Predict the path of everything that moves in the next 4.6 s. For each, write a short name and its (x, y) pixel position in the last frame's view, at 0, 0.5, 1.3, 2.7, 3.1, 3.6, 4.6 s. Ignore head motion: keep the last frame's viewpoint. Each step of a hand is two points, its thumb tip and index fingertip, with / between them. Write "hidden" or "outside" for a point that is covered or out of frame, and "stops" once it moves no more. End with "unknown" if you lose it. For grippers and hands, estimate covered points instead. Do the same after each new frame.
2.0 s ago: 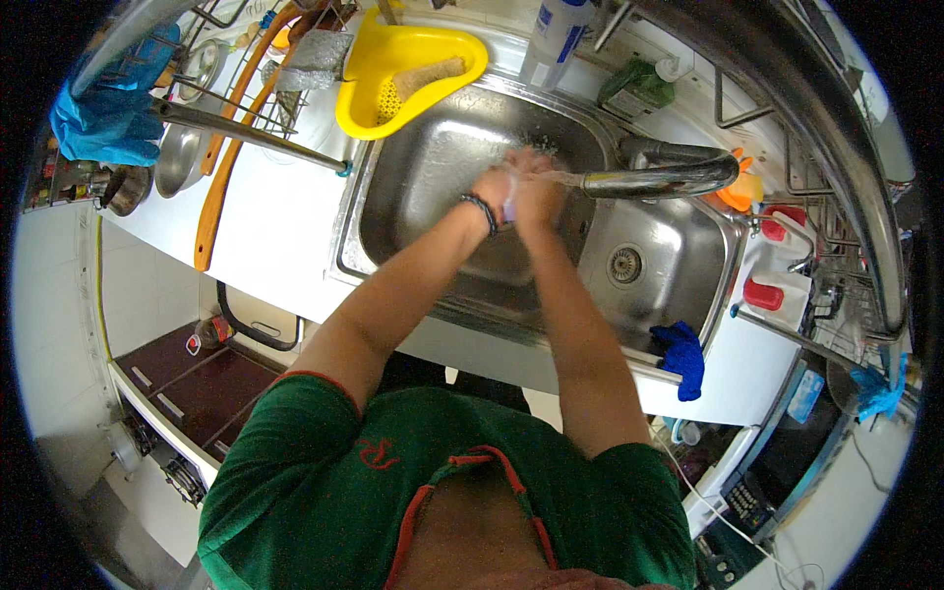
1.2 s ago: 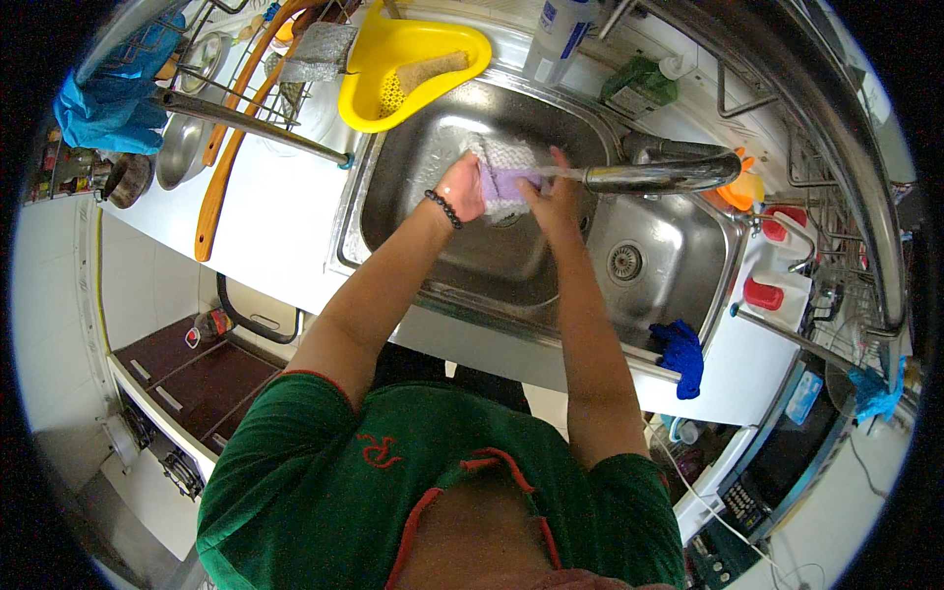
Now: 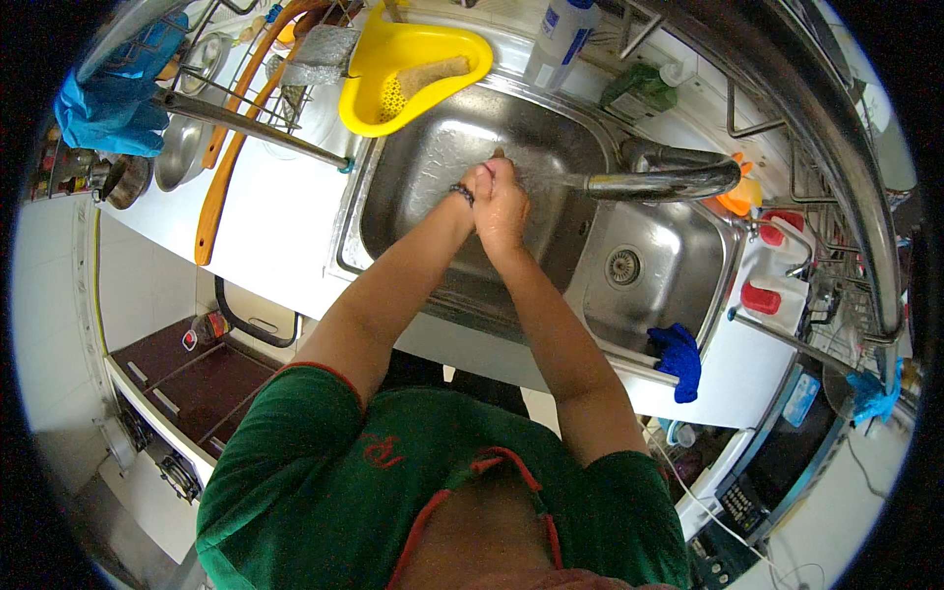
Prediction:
purple and white dishcloth: (493, 168) (518, 174) (548, 165) (516, 221) (500, 207) (567, 267) (655, 359)
left hand: (525, 165)/(528, 169) (509, 199)/(497, 157) (544, 179)/(559, 153) (524, 205)/(530, 197) (506, 178)/(531, 192) (511, 190)/(509, 193) (476, 252)/(475, 236)
right hand: (500, 167)/(510, 165) (523, 171)/(523, 162) (607, 209)/(621, 193) (545, 209)/(505, 208) (493, 209)/(485, 213) (490, 241)/(497, 240) (646, 368)/(666, 351)

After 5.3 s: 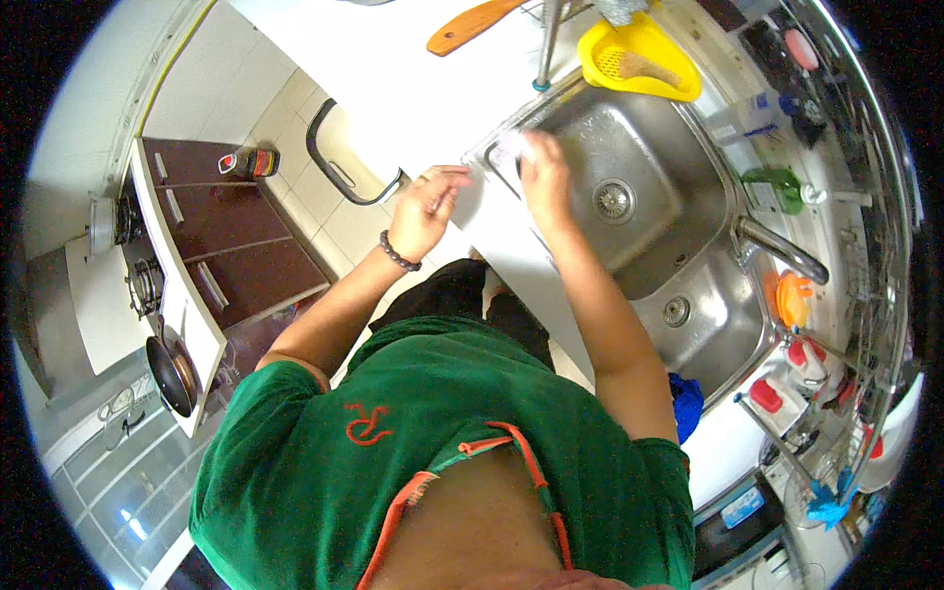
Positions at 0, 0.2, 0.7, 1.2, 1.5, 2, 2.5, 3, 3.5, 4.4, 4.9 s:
purple and white dishcloth: (510, 150) (496, 128) (579, 270) (501, 229) (663, 364) (664, 362) (662, 366) (628, 358) (620, 350) (628, 333) hidden
left hand: (453, 192)/(467, 183) (407, 158)/(415, 150) (443, 130)/(453, 128) (490, 127)/(501, 124) (550, 175)/(560, 179) (645, 350)/(673, 346) (644, 334)/(656, 327) (577, 322)/(590, 329) (579, 345)/(615, 361) (627, 343)/(652, 346) (606, 514)/(612, 501)
right hand: (529, 156)/(527, 133) (491, 147)/(492, 129) (581, 289)/(574, 277) (503, 255)/(493, 243) (653, 361)/(662, 349) (667, 368)/(671, 358) (669, 382)/(681, 380) (594, 407)/(608, 398) (587, 494)/(605, 493) (430, 485)/(422, 481) (434, 526)/(441, 529)

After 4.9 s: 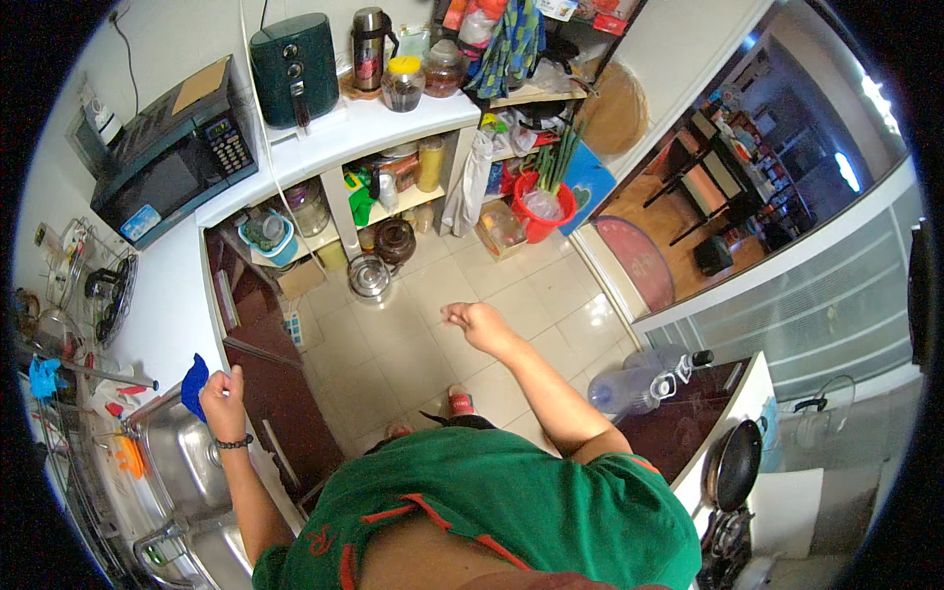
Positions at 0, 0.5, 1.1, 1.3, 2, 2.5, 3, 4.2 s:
left hand: (231, 371)/(227, 392) (225, 329)/(238, 273) (363, 360)/(352, 353) (348, 414)/(340, 412) (417, 311)/(408, 305) (470, 268)/(467, 274) (480, 280)/(477, 275) (560, 396)/(554, 396)
right hand: (456, 322)/(449, 313) (555, 343)/(559, 334) (561, 426)/(564, 428) (568, 442)/(569, 442) (579, 411)/(578, 415) (562, 411)/(560, 415) (555, 418)/(553, 422) (586, 463)/(583, 466)

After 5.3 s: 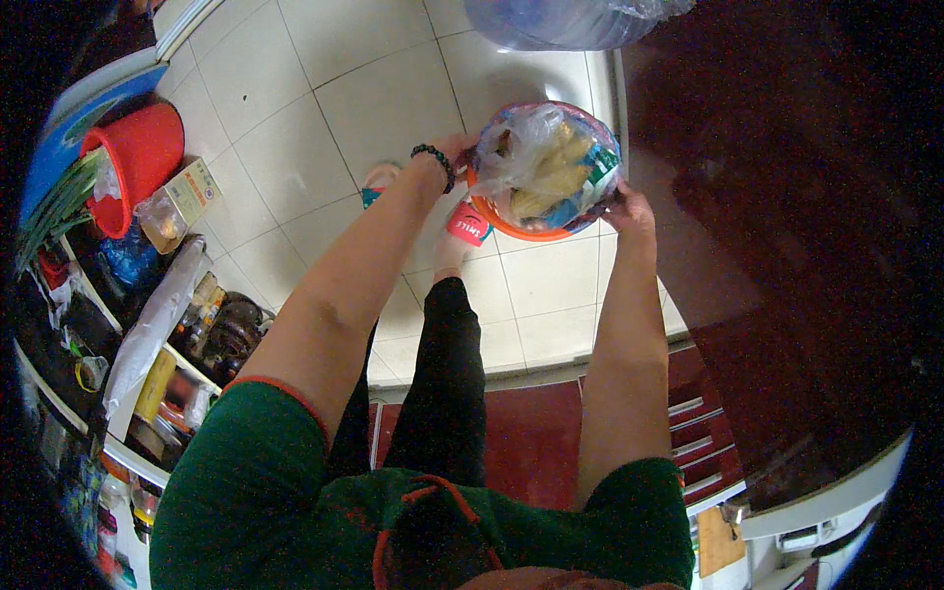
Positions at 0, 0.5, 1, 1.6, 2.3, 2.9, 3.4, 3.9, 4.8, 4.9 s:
blue plastic trash bag: (546, 165) (554, 165) (556, 163) (548, 172) (539, 176) (545, 180) (544, 192) (555, 199) (544, 182) (544, 185)
left hand: (476, 133)/(476, 142) (504, 147)/(500, 142) (530, 128)/(533, 119) (471, 156)/(474, 145) (461, 161)/(457, 156) (470, 137)/(463, 140) (463, 170)/(457, 141) (526, 143)/(534, 133) (536, 115)/(534, 92) (545, 120)/(549, 98)
right hand: (616, 173)/(605, 173) (628, 171)/(623, 175) (618, 155)/(627, 156) (600, 224)/(605, 222) (596, 234)/(597, 229) (585, 239)/(602, 224) (594, 279)/(582, 275) (538, 290)/(535, 289) (534, 251)/(520, 256) (523, 251)/(516, 259)

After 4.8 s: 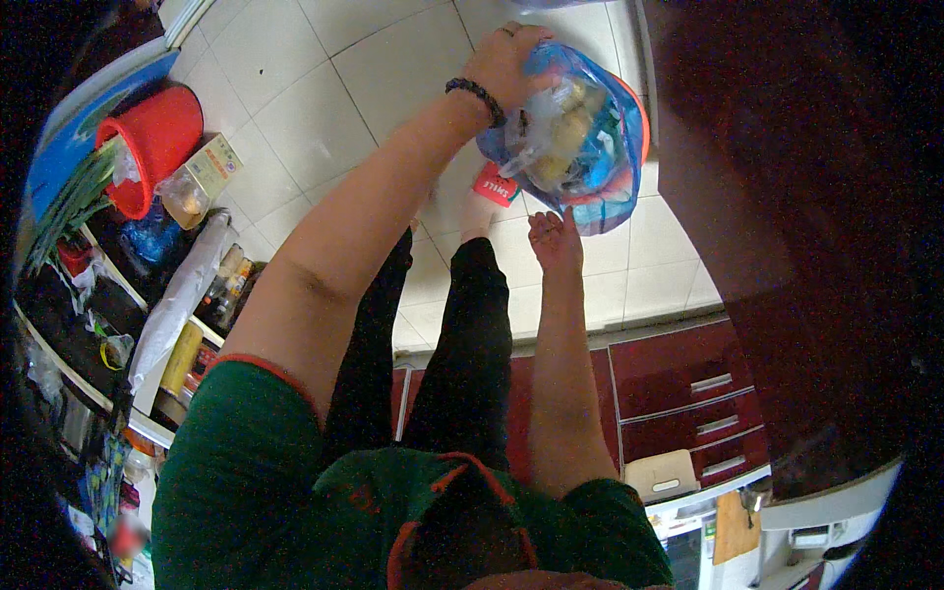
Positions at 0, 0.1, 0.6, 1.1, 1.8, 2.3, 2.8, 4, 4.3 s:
blue plastic trash bag: (571, 137) (571, 141) (579, 150) (588, 149) (569, 157) (580, 156) (594, 144) (659, 214) (619, 217)
left hand: (560, 69)/(556, 46) (569, 73)/(572, 51) (575, 63)/(555, 35) (523, 160)/(501, 161) (489, 169)/(468, 180) (527, 168)/(531, 155) (569, 238)/(591, 223) (542, 170)/(534, 159) (523, 161)/(513, 152)
right hand: (562, 211)/(548, 216) (551, 211)/(543, 219) (590, 230)/(588, 235) (585, 211)/(578, 225) (584, 232)/(578, 240) (633, 196)/(645, 178) (605, 188)/(613, 184) (717, 284)/(725, 263) (679, 292)/(694, 275)

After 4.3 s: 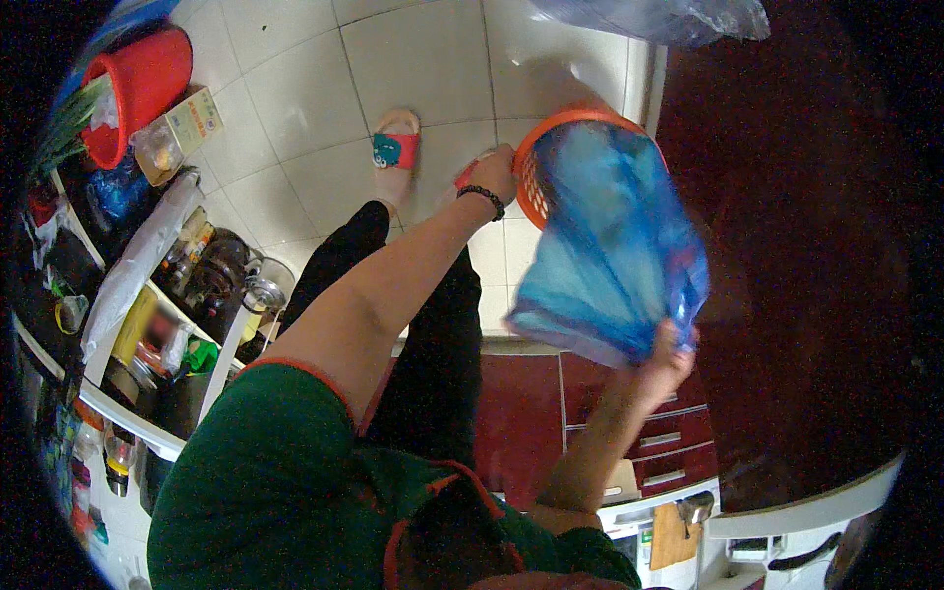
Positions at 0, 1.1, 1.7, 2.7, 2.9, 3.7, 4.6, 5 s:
blue plastic trash bag: (611, 243) (640, 317) (626, 390) (262, 420) (191, 459) hidden hidden hidden
orange plastic wastebasket: (584, 168) (584, 137) (576, 149) (576, 149) (576, 149) (576, 149) hidden hidden
left hand: (518, 168)/(510, 157) (521, 156)/(517, 135) (494, 275)/(498, 295) (317, 416)/(344, 406) (271, 419)/(300, 426) unknown
right hand: (656, 321)/(670, 307) (677, 448)/(693, 436) (639, 507)/(643, 503) (312, 541)/(300, 537) outside unknown

